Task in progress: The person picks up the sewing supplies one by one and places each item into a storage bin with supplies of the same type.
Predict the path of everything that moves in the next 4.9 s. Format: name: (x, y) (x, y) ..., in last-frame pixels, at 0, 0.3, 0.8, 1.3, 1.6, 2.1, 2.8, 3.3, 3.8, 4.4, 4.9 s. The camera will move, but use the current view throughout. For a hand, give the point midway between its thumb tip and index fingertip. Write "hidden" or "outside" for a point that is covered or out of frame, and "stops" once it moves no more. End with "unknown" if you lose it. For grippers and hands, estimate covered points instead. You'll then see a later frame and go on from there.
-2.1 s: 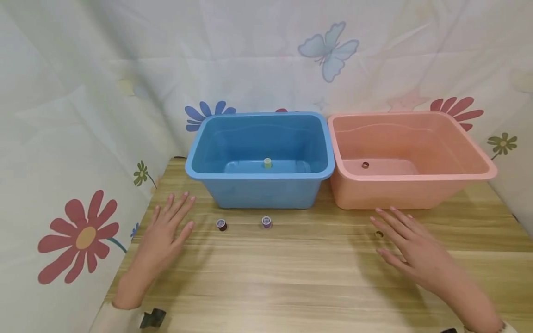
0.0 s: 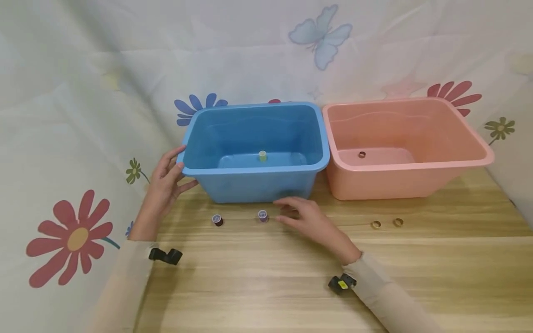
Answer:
purple thread spool: (262, 216) (262, 216) (262, 216) (262, 215) (263, 214) (267, 212) (274, 208) (276, 206) (275, 205) (270, 205) (268, 200)
right hand: (271, 210) (264, 210) (259, 213) (255, 215) (257, 214) (261, 213) (267, 208) (268, 205) (266, 206) (264, 205) (260, 201)

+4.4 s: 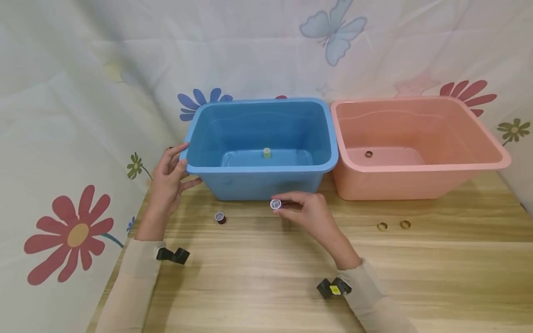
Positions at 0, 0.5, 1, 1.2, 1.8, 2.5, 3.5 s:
purple thread spool: (276, 205) (274, 200) (276, 195) (277, 193) (280, 178) (280, 152) (277, 100)
right hand: (269, 205) (266, 201) (268, 197) (268, 194) (271, 181) (271, 156) (269, 103)

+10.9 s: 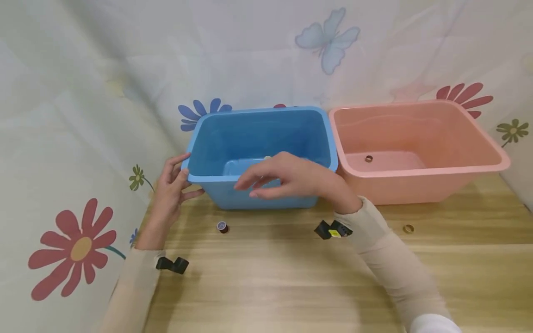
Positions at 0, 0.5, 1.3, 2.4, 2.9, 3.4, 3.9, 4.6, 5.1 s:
right hand: (241, 194) (236, 216) (234, 221) (232, 215) (228, 216) (219, 223) (216, 225) (216, 221) (218, 220)

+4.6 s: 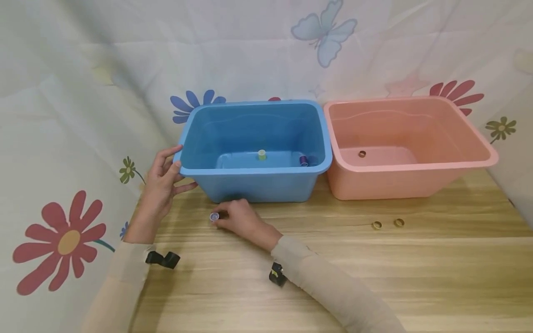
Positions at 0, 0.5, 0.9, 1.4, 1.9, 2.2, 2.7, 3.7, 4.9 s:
dark maroon thread spool: (215, 217) (217, 216) (218, 213) (222, 211) (223, 210) (226, 206) (231, 204) (227, 202) (220, 177)
right hand: (209, 215) (211, 215) (212, 212) (215, 210) (216, 211) (219, 208) (225, 206) (220, 204) (214, 180)

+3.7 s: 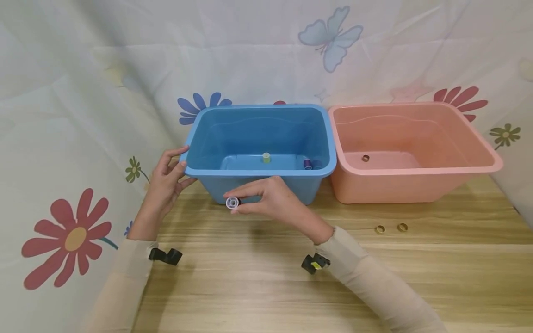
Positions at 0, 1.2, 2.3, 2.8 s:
dark maroon thread spool: (233, 203) (228, 177) (227, 136) (231, 117)
right hand: (225, 205) (220, 180) (221, 143) (225, 123)

